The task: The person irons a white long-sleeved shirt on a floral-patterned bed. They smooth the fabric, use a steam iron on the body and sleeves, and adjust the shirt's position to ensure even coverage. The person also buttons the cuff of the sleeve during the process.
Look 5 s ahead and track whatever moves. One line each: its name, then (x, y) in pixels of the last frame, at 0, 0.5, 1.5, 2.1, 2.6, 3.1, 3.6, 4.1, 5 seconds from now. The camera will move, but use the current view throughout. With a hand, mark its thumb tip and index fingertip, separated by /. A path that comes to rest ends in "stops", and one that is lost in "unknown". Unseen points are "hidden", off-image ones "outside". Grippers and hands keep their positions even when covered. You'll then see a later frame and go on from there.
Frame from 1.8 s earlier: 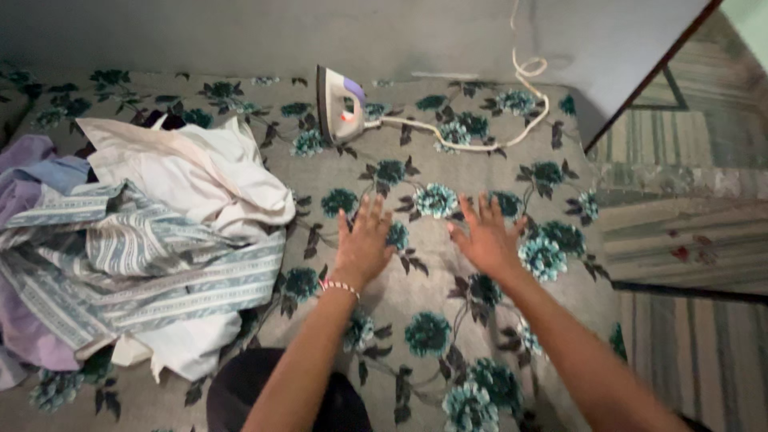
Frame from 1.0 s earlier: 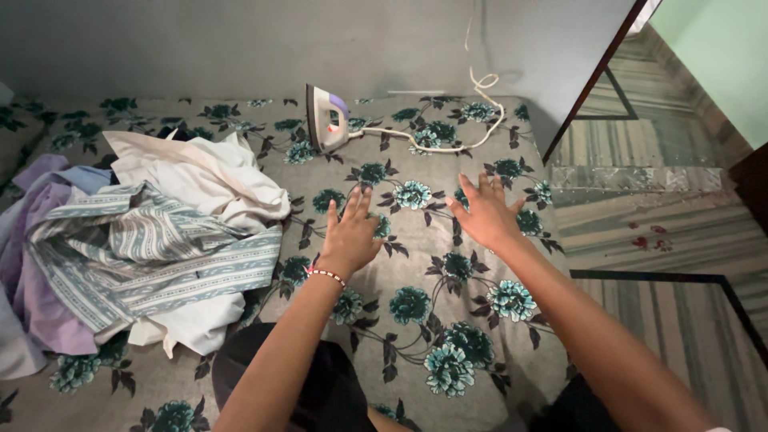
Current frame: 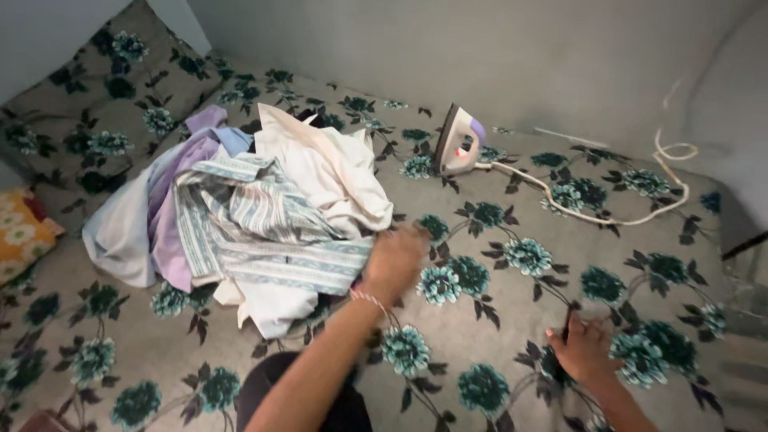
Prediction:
white long-sleeved shirt: (326, 170) (329, 156) (436, 201) (725, 395) (597, 353) (676, 369) outside (620, 334) (548, 384)
blue and white striped shirt: (264, 228) (264, 228) (237, 275) (267, 263) stops
left hand: (414, 257)/(422, 239) (418, 159)/(421, 149) (302, 300)/(283, 250) (515, 329)/(505, 279) (519, 307)/(532, 298) (488, 332)/(503, 321) outside/(749, 413) (461, 337)/(459, 326) (440, 316)/(421, 319)
right hand: (545, 333)/(556, 307) (483, 292)/(516, 260) (593, 183)/(605, 166) (557, 242)/(576, 223) (650, 276)/(640, 250) outside outside (584, 163)/(600, 141) (643, 417)/(693, 392)

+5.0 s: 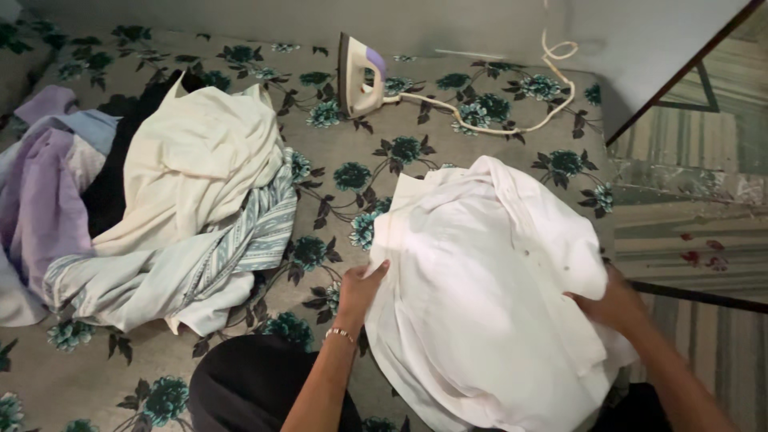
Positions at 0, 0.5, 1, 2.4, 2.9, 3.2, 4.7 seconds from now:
white long-sleeved shirt: (492, 294) (524, 243) (453, 226) (492, 254) (465, 244) (443, 224) (481, 247)
left hand: (387, 265)/(369, 271) (354, 208)/(365, 211) (302, 214)/(317, 208) (336, 322)/(328, 337) (344, 203)/(343, 203) (303, 190)/(303, 186) (320, 216)/(317, 209)
right hand: (566, 294)/(598, 262) (700, 116)/(728, 89) (521, 260)/(510, 270) (609, 355)/(613, 357) (439, 179)/(411, 162) (474, 175)/(469, 151) (597, 199)/(598, 191)

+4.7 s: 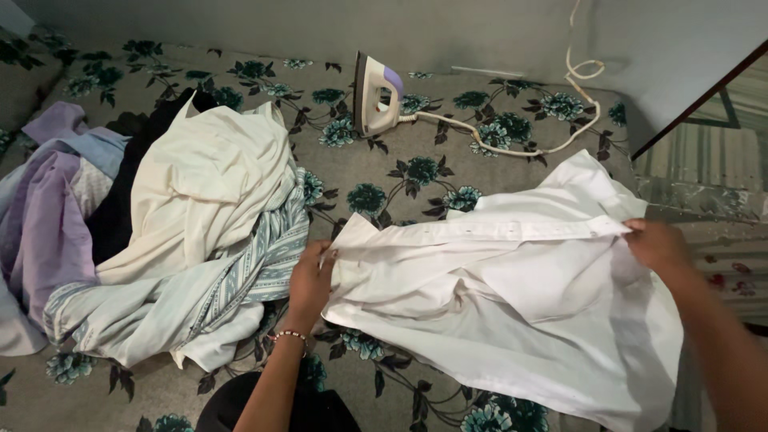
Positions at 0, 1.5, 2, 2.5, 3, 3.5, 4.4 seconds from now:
white long-sleeved shirt: (510, 294) (450, 288) (418, 294) stops
white and purple iron: (378, 96) (378, 96) (371, 90) (357, 100) (352, 264) (328, 265) (338, 245)
left hand: (333, 252)/(330, 244) (336, 263)/(321, 255) (376, 268)/(348, 232) (346, 258)/(329, 232) (315, 341)/(294, 329) (304, 356)/(295, 329) (301, 326)/(302, 328)
right hand: (626, 235)/(625, 225) (498, 221)/(500, 200) (401, 99)/(408, 90) (383, 93)/(391, 90) (385, 243)/(391, 241) (335, 235)/(350, 254) (354, 209)/(381, 205)

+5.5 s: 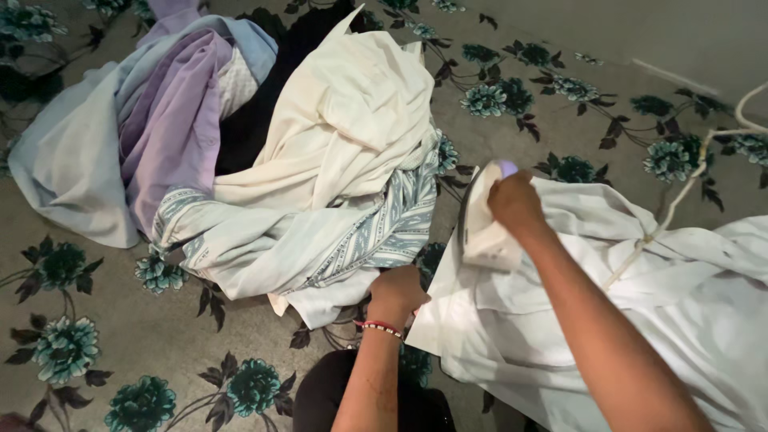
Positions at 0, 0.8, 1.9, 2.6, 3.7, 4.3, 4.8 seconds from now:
white and purple iron: (492, 218) (497, 325) (489, 332) (497, 238) (505, 179) (532, 254) (490, 199)
left hand: (420, 297)/(412, 286) (410, 263)/(406, 265) (400, 321)/(399, 323) (409, 294)/(408, 298) (414, 303)/(412, 300) (417, 286)/(418, 285) (413, 292)/(414, 288)
right hand: (497, 182)/(525, 179) (488, 298)/(503, 286) (493, 314)/(498, 297) (495, 211)/(513, 200) (509, 159)/(527, 146) (531, 230)/(552, 219) (492, 176)/(511, 167)

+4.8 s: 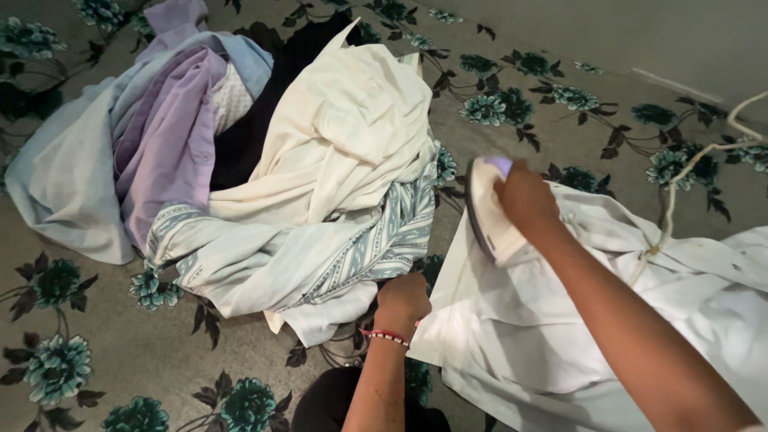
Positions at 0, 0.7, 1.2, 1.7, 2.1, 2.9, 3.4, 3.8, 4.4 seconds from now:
white and purple iron: (498, 210) (487, 381) (490, 261) (522, 219) (499, 288) (570, 195) (594, 72) (578, 91) (572, 92)
left hand: (416, 303)/(418, 298) (416, 281)/(409, 284) (423, 326)/(415, 308) (421, 330)/(418, 318) (422, 324)/(416, 320) (421, 322)/(418, 317) (416, 329)/(412, 315) (416, 335)/(409, 318) (455, 295)/(438, 281)
right hand: (499, 184)/(518, 174) (498, 374)/(496, 344) (489, 240)/(503, 227) (518, 189)/(537, 180) (503, 262)/(522, 251) (575, 164)/(595, 162) (594, 90)/(617, 69) (577, 109)/(598, 87) (570, 114)/(582, 100)

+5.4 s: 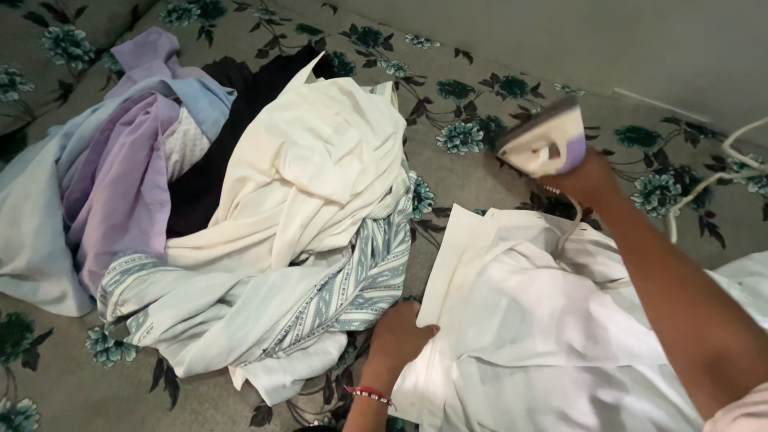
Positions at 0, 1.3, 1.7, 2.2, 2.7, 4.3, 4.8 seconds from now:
white long-sleeved shirt: (570, 330) (570, 330) (570, 330) (608, 371) outside outside (590, 397)
white and purple iron: (544, 140) (571, 68) (570, 84) stops
left hand: (437, 329)/(418, 315) (429, 320)/(415, 325) (434, 323)/(418, 328) (448, 342)/(430, 326) (527, 429)/(514, 371) unknown
right hand: (537, 183)/(555, 157) (568, 97)/(576, 99) (577, 102)/(601, 91) (507, 245)/(520, 239) (682, 274)/(659, 245) outside (755, 246)/(739, 248)

